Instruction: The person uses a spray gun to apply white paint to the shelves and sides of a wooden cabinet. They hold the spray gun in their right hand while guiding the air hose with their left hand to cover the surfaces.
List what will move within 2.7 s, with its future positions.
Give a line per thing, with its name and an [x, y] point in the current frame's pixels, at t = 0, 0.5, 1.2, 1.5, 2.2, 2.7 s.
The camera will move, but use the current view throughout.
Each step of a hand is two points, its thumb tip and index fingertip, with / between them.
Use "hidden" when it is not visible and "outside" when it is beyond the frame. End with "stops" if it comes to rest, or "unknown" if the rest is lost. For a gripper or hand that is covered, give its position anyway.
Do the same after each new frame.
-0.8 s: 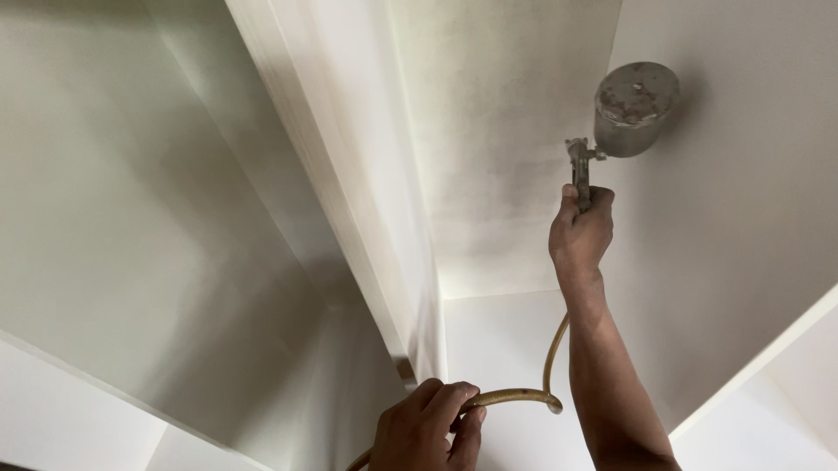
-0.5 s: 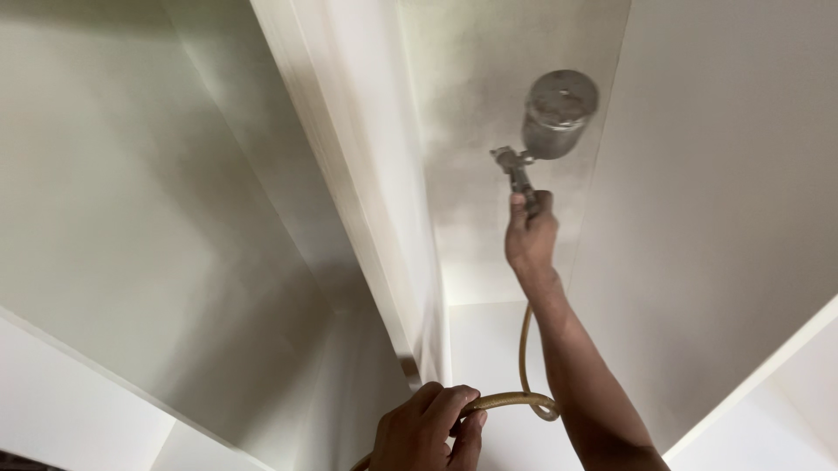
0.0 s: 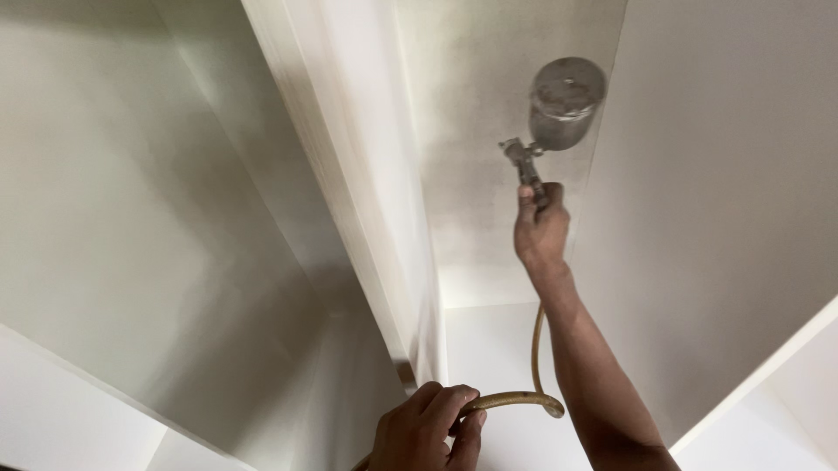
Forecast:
metal spray gun with paint cup: [553, 130] [574, 128] [583, 115] [613, 124] [595, 296] [608, 299]
yellow air hose: [522, 398] [524, 395] [525, 392] [535, 415] hidden hidden
left hand: [477, 414]/[470, 396] [482, 411]/[475, 395] [485, 409]/[477, 393] [484, 431]/[476, 415] [646, 312]/[592, 234] [656, 283]/[604, 223]
right hand: [523, 187]/[532, 196] [534, 187]/[545, 196] [544, 168]/[553, 184] [573, 173]/[571, 189] [578, 380]/[578, 365] [585, 381]/[596, 366]

